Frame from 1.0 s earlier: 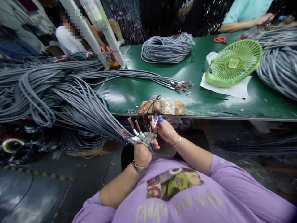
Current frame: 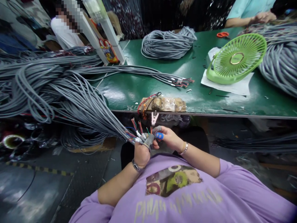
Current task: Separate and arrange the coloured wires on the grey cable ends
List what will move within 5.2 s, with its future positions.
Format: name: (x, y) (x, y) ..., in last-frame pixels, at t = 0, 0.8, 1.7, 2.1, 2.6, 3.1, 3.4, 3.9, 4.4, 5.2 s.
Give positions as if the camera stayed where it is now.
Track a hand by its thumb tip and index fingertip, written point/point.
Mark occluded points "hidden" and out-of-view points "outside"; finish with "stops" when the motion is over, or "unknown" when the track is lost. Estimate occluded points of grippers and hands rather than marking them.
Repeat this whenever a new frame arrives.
left hand: (153, 136)/(154, 141) (155, 136)/(156, 141) (150, 133)/(151, 137) (153, 135)/(154, 140) (152, 134)/(153, 139) (153, 136)/(153, 141) (152, 136)/(153, 139) (150, 134)/(152, 138) (152, 135)/(153, 139) (149, 134)/(149, 137)
right hand: (157, 134)/(154, 133) (155, 134)/(157, 134) (153, 130)/(155, 132) (152, 132)/(156, 133) (152, 131)/(156, 132) (151, 132)/(155, 134) (153, 129)/(154, 132) (152, 133)/(155, 134) stops

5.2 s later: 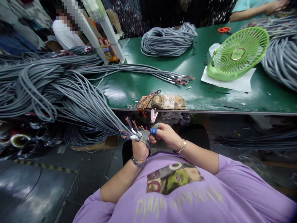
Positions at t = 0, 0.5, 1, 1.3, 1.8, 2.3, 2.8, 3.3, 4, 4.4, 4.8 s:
left hand: (149, 131)/(149, 134) (149, 131)/(149, 135) (149, 131)/(149, 135) (149, 132)/(150, 137) (150, 132)/(149, 135) (149, 132)/(149, 136) (152, 129)/(152, 133) stops
right hand: (151, 130)/(155, 131) (151, 131)/(154, 130) (153, 132)/(155, 132) (153, 130)/(155, 130) (159, 120)/(159, 125) (158, 125)/(160, 128) (156, 110)/(153, 119) (157, 105)/(151, 115) (158, 107)/(152, 116) (157, 105)/(152, 115) (160, 106)/(152, 115)

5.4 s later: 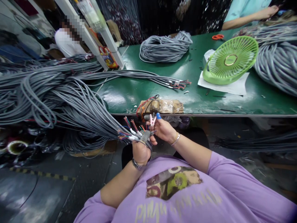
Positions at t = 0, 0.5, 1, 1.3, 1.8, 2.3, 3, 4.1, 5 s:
left hand: (149, 130)/(150, 135) (150, 130)/(150, 134) (149, 133)/(149, 137) (150, 137)/(152, 141) (159, 142)/(159, 149) (151, 134)/(154, 138) (152, 132)/(154, 136) (154, 134)/(156, 138) (152, 134)/(155, 139)
right hand: (157, 111)/(149, 120) (157, 110)/(149, 119) (159, 112)/(149, 121) (153, 130)/(155, 132) (149, 137)/(151, 137) (155, 116)/(153, 126) (157, 111)/(148, 120) (156, 116)/(152, 125) (157, 117)/(153, 123)

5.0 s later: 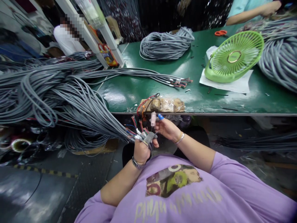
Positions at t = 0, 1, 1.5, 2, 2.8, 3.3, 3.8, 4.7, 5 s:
bundle of grey cables with coloured wire ends: (95, 111) (95, 112) (94, 113) (96, 113) (93, 113) (93, 112) (89, 113) (92, 114) (92, 115)
left hand: (153, 133)/(155, 138) (151, 135)/(153, 140) (152, 130)/(154, 134) (154, 130)/(156, 134) (149, 127)/(147, 130) (150, 131)/(149, 133) (144, 134)/(144, 135) (151, 130)/(150, 133) (151, 130)/(151, 133)
right hand: (158, 116)/(154, 122) (154, 131)/(156, 133) (159, 112)/(153, 122) (158, 108)/(150, 117) (154, 112)/(149, 119) (157, 112)/(150, 119) (159, 115)/(153, 124) (155, 110)/(151, 118) (156, 111)/(151, 117)

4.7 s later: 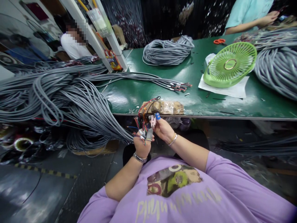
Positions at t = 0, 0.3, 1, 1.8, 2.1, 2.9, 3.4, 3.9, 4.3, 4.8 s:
left hand: (152, 131)/(151, 134) (152, 130)/(151, 134) (148, 133)/(148, 136) (152, 129)/(151, 132) (152, 130)/(151, 133) (150, 132)/(149, 135) (148, 136)/(149, 136) (159, 145)/(156, 146) (154, 146)/(154, 147) (159, 147)/(155, 147)
right hand: (156, 112)/(152, 119) (156, 112)/(152, 119) (159, 113)/(151, 120) (157, 112)/(150, 120) (156, 112)/(152, 119) (161, 113)/(152, 121) (161, 118)/(156, 125) (152, 141)/(153, 138) (153, 144)/(156, 142) (149, 142)/(152, 140)

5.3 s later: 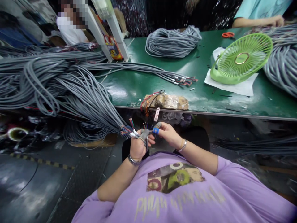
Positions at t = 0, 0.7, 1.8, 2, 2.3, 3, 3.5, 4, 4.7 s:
bundle of grey cables with coloured wire ends: (97, 102) (101, 100) (99, 102) (98, 102) (99, 101) (100, 101) (98, 101) (90, 101) (94, 101)
left hand: (149, 130)/(149, 133) (153, 132)/(154, 137) (153, 133)/(153, 139) (151, 132)/(152, 138) (150, 132)/(151, 137) (149, 133)/(151, 138) (150, 132)/(150, 137) (148, 131)/(148, 135) (156, 127)/(154, 132)
right hand: (153, 131)/(155, 130) (151, 128)/(154, 129) (150, 129)/(153, 130) (150, 129)/(152, 130) (152, 131)/(153, 131) (150, 130)/(152, 130) (152, 131)/(154, 132) (161, 121)/(158, 125) (161, 109)/(156, 117)

